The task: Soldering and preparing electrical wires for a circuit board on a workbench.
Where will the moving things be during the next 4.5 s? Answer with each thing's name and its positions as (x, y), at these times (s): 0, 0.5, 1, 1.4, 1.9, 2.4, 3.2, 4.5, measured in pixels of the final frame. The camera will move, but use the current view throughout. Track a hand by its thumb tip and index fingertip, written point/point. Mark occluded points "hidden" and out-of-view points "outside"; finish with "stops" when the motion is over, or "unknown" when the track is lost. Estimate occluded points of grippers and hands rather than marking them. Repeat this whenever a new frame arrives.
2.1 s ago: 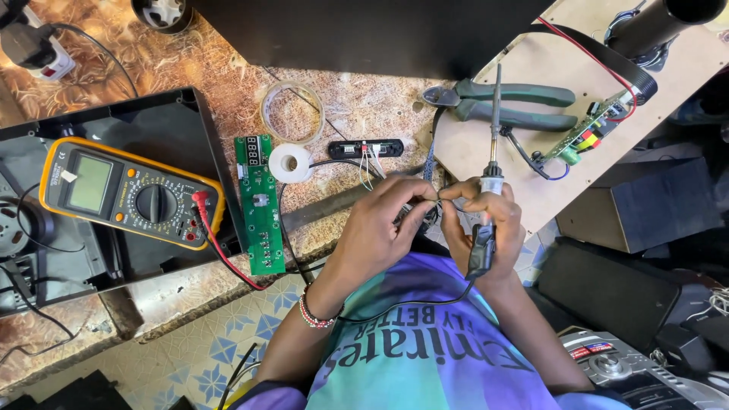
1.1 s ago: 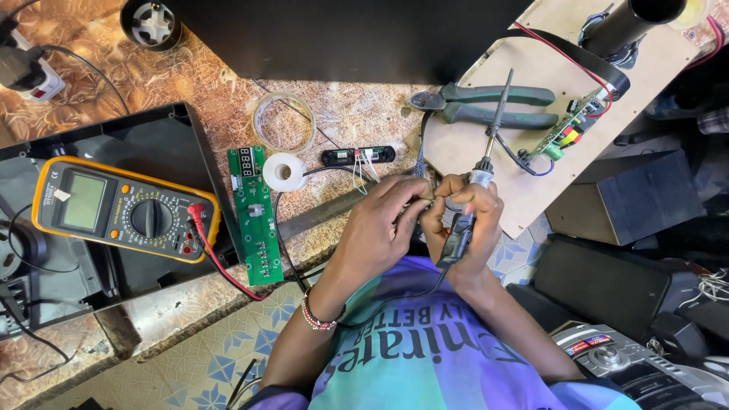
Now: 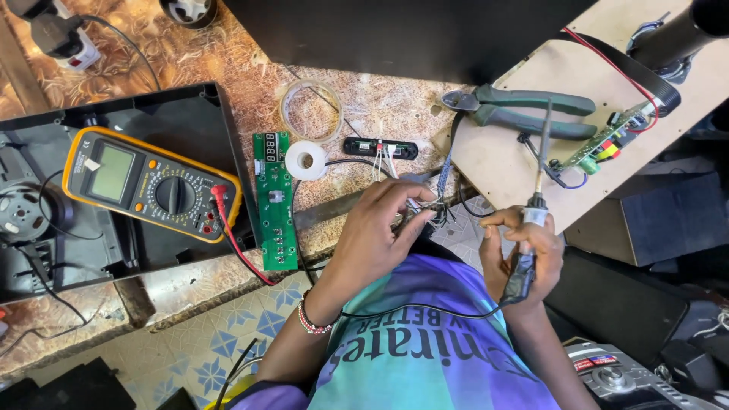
soldering iron: (534, 215) (566, 237) (584, 276) (559, 279) (546, 285) (542, 283) (544, 284) (585, 265)
white solder spool: (306, 161) (304, 159) (382, 227) (396, 222) (414, 230) (413, 229) (410, 229) (322, 156)
left hand: (432, 213)/(430, 195) (325, 167)/(286, 148) (369, 221)/(401, 218) (427, 235)/(423, 226) (427, 241)/(417, 217) (423, 239)/(416, 216) (421, 240)/(413, 214) (434, 240)/(411, 200)
right hand: (488, 223)/(507, 239) (524, 275)/(546, 257) (621, 323)/(599, 266) (581, 281)/(565, 270) (554, 299)/(562, 288) (553, 297)/(557, 287) (551, 298)/(557, 288) (590, 282)/(607, 270)

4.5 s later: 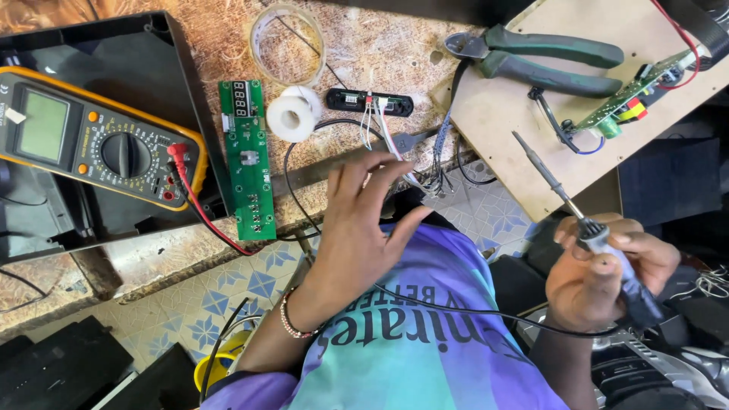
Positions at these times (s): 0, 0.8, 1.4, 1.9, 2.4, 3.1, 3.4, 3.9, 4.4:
soldering iron: (597, 240) (492, 160) (489, 169) (476, 162) (474, 161) (505, 131) (494, 124) (491, 126) (502, 126)
bundle of thin wires: (432, 183) (426, 174) (428, 179) (422, 176) (420, 175) (431, 161) (430, 160) (428, 162) (430, 169)
small black circuit module: (369, 102) (372, 101) (372, 101) (368, 96) (366, 101) (365, 83) (371, 107) (361, 114) (360, 114)
left hand: (429, 210)/(404, 162) (414, 171)/(412, 167) (418, 177)/(417, 175) (418, 185)/(415, 176) (416, 183)/(414, 171) (414, 157)/(413, 146) (418, 158)/(414, 151) (416, 163)/(420, 156) (420, 158)/(420, 153)
right hand: (601, 259)/(621, 247) (436, 180)/(470, 174) (433, 180)/(467, 184) (424, 170)/(447, 174) (422, 167)/(445, 173) (443, 148)/(476, 147) (439, 150)/(468, 144) (445, 149)/(469, 144) (454, 148)/(482, 148)

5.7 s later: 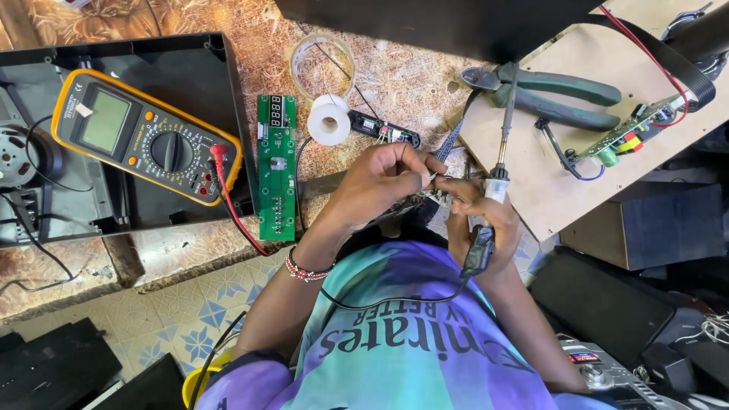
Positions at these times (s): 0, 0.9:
soldering iron: (496, 188) (552, 228)
right hand: (449, 198)/(457, 207) (526, 267)/(537, 231)

